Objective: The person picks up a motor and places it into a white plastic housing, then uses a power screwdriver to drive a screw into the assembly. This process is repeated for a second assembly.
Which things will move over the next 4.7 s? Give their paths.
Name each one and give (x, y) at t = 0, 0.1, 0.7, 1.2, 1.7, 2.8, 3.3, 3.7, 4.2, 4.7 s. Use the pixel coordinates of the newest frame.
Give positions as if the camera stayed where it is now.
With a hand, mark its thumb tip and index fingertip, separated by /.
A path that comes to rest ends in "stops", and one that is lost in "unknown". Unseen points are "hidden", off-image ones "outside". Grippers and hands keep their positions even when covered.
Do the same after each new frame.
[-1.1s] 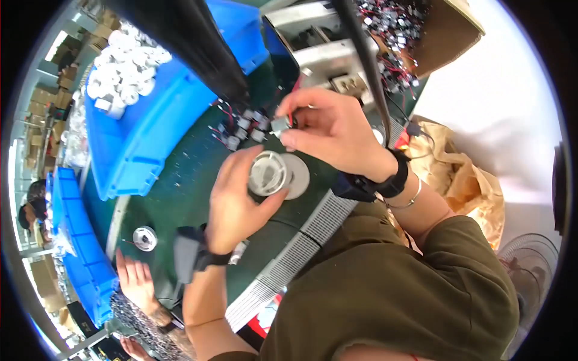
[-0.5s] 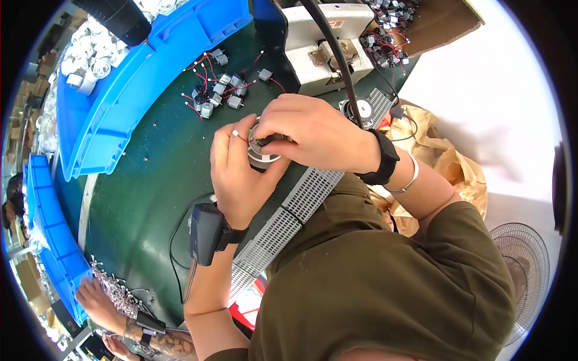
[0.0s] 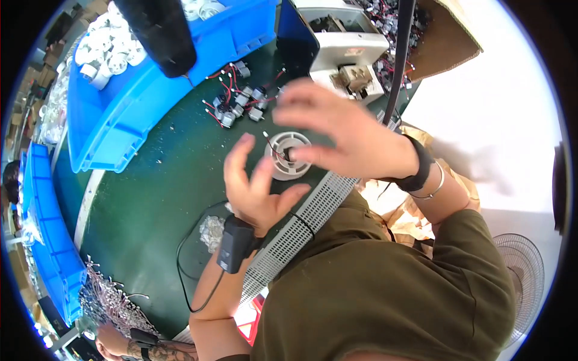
small motor with red and black wires: (289, 154) (290, 153) (280, 156) (278, 159) (278, 160) (285, 154) (288, 153) stops
black power screwdriver: (159, 32) (159, 32) (405, 60) (406, 67) (394, 64) (346, 93) (346, 99) (338, 102) (322, 93) (313, 85)
left hand: (307, 184)/(275, 150) (308, 185)/(293, 156) (287, 177)/(284, 154) (283, 179)/(279, 155) (283, 179)/(281, 155) (291, 172)/(287, 153) (294, 173)/(289, 153) (298, 174)/(292, 153) stops
right hand: (299, 139)/(285, 105) (266, 68)/(256, 6) (399, 20)/outside (422, 29)/(424, 14) (410, 24)/(414, 10) (327, 46)/(319, 13) (338, 65)/(340, 19) (308, 76)/(315, 28) (281, 83)/(276, 34) (282, 85)/(271, 38)

